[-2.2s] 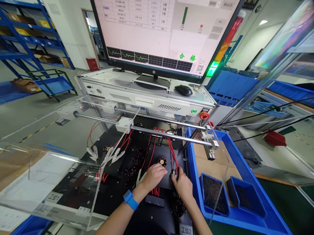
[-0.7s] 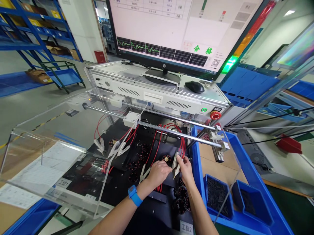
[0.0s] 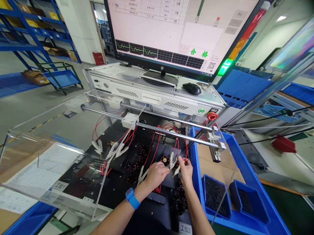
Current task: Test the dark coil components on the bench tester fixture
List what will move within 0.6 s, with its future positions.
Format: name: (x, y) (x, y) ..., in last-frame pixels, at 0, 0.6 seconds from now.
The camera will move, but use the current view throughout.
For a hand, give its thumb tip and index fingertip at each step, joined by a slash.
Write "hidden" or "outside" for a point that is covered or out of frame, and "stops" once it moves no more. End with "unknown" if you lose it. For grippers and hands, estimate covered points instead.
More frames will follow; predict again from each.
left hand: (168, 171)/(169, 173) (146, 172)/(148, 165)
right hand: (180, 157)/(182, 160) (160, 168)/(155, 169)

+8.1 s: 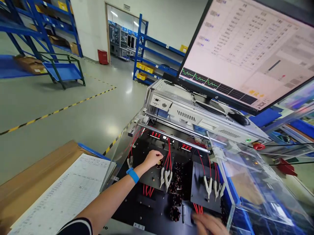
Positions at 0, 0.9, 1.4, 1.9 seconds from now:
right hand: (181, 200)/(182, 201) (166, 154)/(169, 152) (162, 155)/(164, 153) (167, 157)/(166, 155)

